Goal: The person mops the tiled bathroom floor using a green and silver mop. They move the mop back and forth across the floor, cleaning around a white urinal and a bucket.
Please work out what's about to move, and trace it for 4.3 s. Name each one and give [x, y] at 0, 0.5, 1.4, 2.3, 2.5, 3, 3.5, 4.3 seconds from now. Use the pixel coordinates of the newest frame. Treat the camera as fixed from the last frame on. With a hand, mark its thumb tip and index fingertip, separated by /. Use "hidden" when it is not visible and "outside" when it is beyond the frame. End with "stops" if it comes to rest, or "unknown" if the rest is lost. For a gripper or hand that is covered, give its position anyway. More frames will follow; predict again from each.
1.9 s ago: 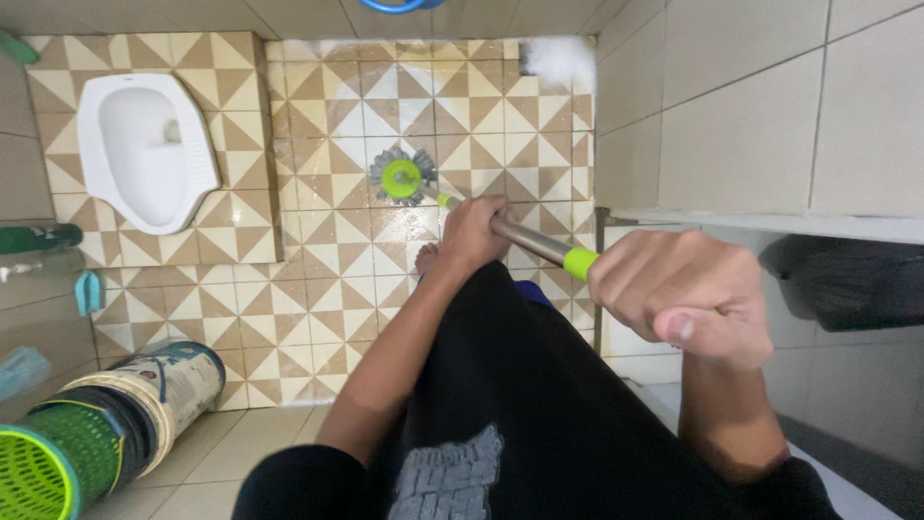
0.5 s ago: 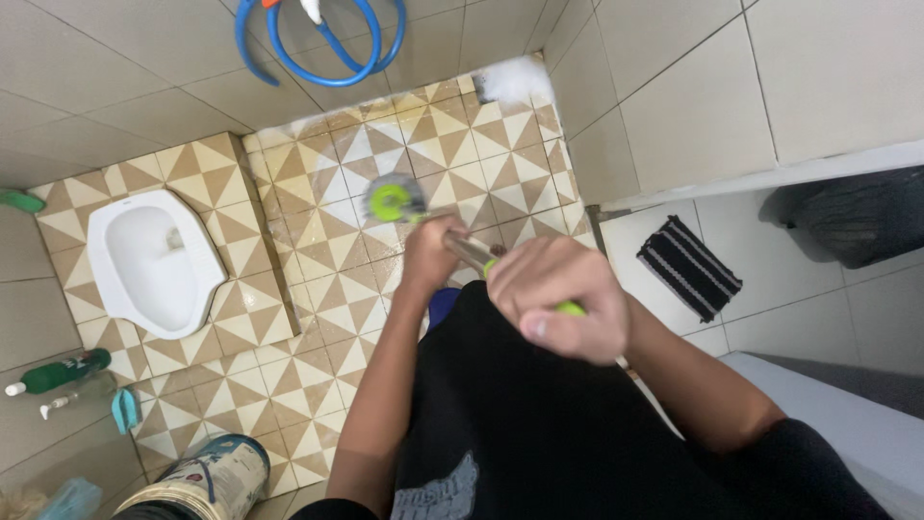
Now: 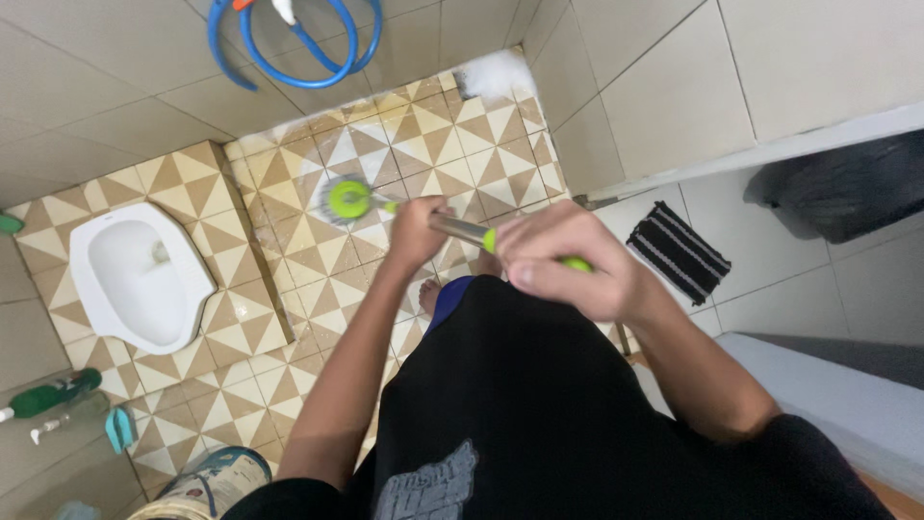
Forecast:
green and silver mop: [450, 227] [511, 230] [524, 222] [424, 326] [375, 382] [342, 314] [350, 261] [356, 271]
left hand: [451, 217]/[441, 223] [511, 233]/[504, 228] [512, 224]/[518, 215] [424, 309]/[420, 312] [384, 372]/[384, 374] [366, 301]/[362, 293] [364, 233]/[366, 243] [367, 255]/[369, 261]
right hand: [518, 276]/[567, 292] [513, 369]/[584, 341] [618, 325]/[685, 318] [498, 344]/[546, 329] [391, 369]/[439, 350] [363, 305]/[428, 300] [392, 288]/[451, 285] [403, 260]/[457, 277]

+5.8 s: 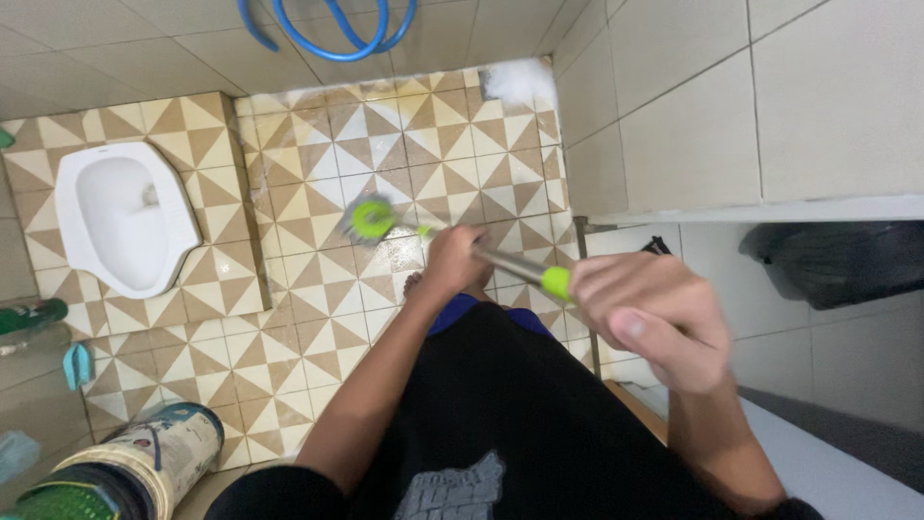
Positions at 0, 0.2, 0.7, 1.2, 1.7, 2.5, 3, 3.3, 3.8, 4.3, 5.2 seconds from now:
green and silver mop: [495, 259] [534, 221] [511, 248] [475, 286] [537, 258] [412, 256] [522, 258] [502, 267] [409, 260] [497, 252] [477, 269]
left hand: [487, 248]/[482, 254] [535, 207]/[523, 211] [501, 244]/[500, 238] [460, 283]/[454, 284] [537, 241]/[522, 247] [409, 236]/[398, 238] [535, 234]/[519, 241] [503, 246]/[494, 250] [413, 256]/[411, 238] [519, 233]/[506, 236] [471, 273]/[467, 268]
right hand: [617, 320]/[648, 352] [578, 323]/[625, 341] [606, 349]/[646, 358] [586, 292]/[616, 334] [487, 397]/[546, 394] [470, 321]/[511, 338] [458, 393]/[525, 392] [519, 413]/[589, 403] [477, 325]/[523, 339] [440, 389]/[503, 378] [605, 315]/[649, 338]

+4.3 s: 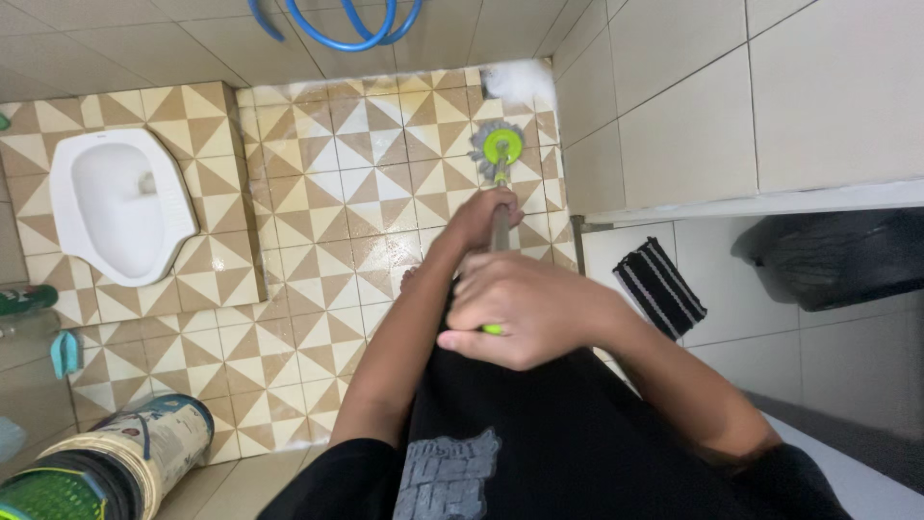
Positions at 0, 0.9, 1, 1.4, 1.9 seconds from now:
green and silver mop: [500, 227] [480, 241] [517, 231] [536, 212] [457, 222]
left hand: [521, 216]/[508, 219] [472, 253]/[469, 248] [504, 235]/[503, 230] [548, 203]/[533, 206] [443, 220]/[434, 227]
right hand: [443, 348]/[506, 339] [610, 264]/[652, 292] [644, 285]/[692, 317] [487, 314]/[548, 321] [550, 239]/[575, 274]

